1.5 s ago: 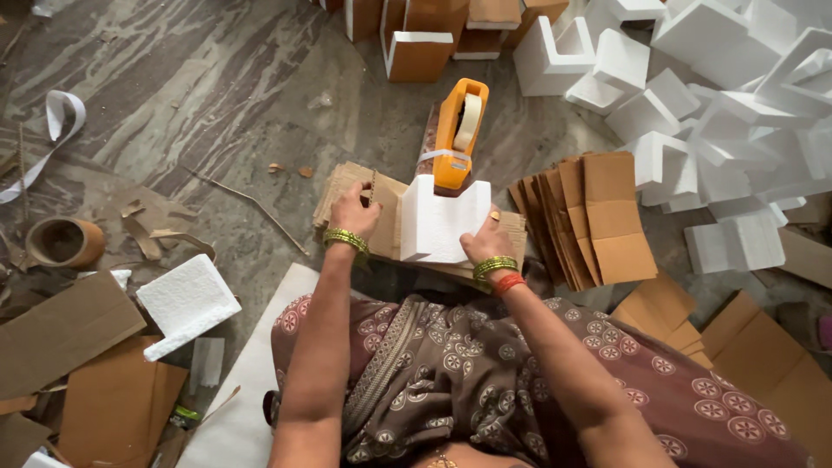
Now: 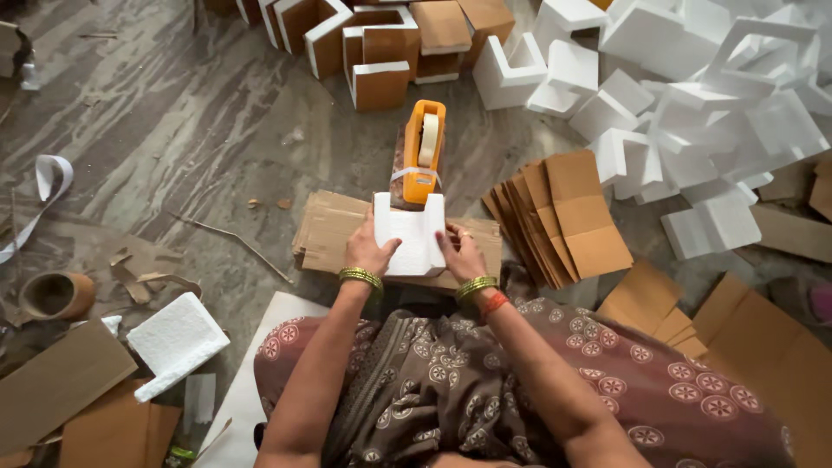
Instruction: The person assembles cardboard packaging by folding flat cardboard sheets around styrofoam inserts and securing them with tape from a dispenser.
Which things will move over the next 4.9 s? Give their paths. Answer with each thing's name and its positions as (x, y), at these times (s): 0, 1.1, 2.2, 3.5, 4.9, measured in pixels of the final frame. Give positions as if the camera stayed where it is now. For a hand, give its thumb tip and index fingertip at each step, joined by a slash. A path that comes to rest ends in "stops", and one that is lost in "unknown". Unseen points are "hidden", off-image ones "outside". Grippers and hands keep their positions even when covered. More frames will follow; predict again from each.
white U-shaped styrofoam insert: (408, 237) (435, 233) (407, 239) (427, 233) (431, 237)
orange-brown creased cardboard sheet: (585, 213) (585, 213) (448, 225) (425, 234) (430, 241)
long tan cardboard strip: (364, 234) (364, 234) hidden (442, 298) (447, 299)
left hand: (402, 240)/(370, 203) (411, 282)/(428, 201) (420, 271)/(418, 193) (398, 215)/(392, 195) (398, 223)/(400, 196)
right hand: (438, 235)/(446, 227) (514, 182)/(536, 156) (446, 218)/(473, 189) (441, 228)/(438, 225) (438, 228)/(434, 223)

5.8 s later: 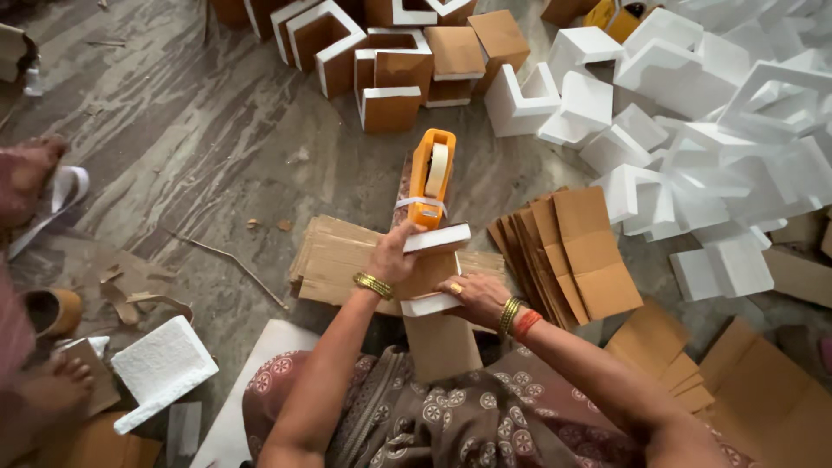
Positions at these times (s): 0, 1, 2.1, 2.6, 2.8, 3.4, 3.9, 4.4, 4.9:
white U-shaped styrofoam insert: (434, 270) (427, 270) (424, 273) (417, 278) (417, 276) (423, 278) (446, 276) (448, 278) (455, 279)
orange-brown creased cardboard sheet: (429, 273) (418, 270) (417, 272) (411, 278) (410, 276) (416, 278) (438, 274) stops
long tan cardboard strip: (442, 344) (422, 338) (424, 343) (419, 347) (418, 344) (421, 346) (428, 340) stops
left hand: (415, 249)/(419, 228) (413, 246)/(424, 225) (401, 250)/(420, 229) (394, 255)/(415, 233) (396, 255)/(415, 232) (401, 253)/(409, 228) (416, 255)/(434, 229) (423, 249)/(436, 227) (427, 259)/(440, 233)
right hand: (444, 313)/(437, 289) (439, 188)/(450, 204) (451, 259)/(459, 252) (438, 212)/(436, 224) (430, 220)/(434, 229) (438, 241)/(443, 244) (435, 191)/(442, 202) (453, 242)/(451, 245) (444, 275)/(444, 272)

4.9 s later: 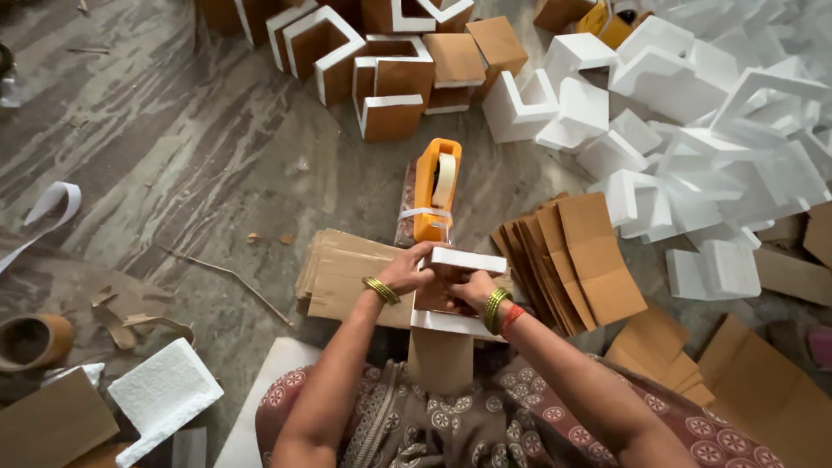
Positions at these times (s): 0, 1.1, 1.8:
left hand: (433, 274)/(445, 248) (419, 268)/(430, 250) (412, 270)/(426, 251)
right hand: (449, 288)/(448, 285) (429, 234)/(439, 245) (441, 241)/(448, 240)

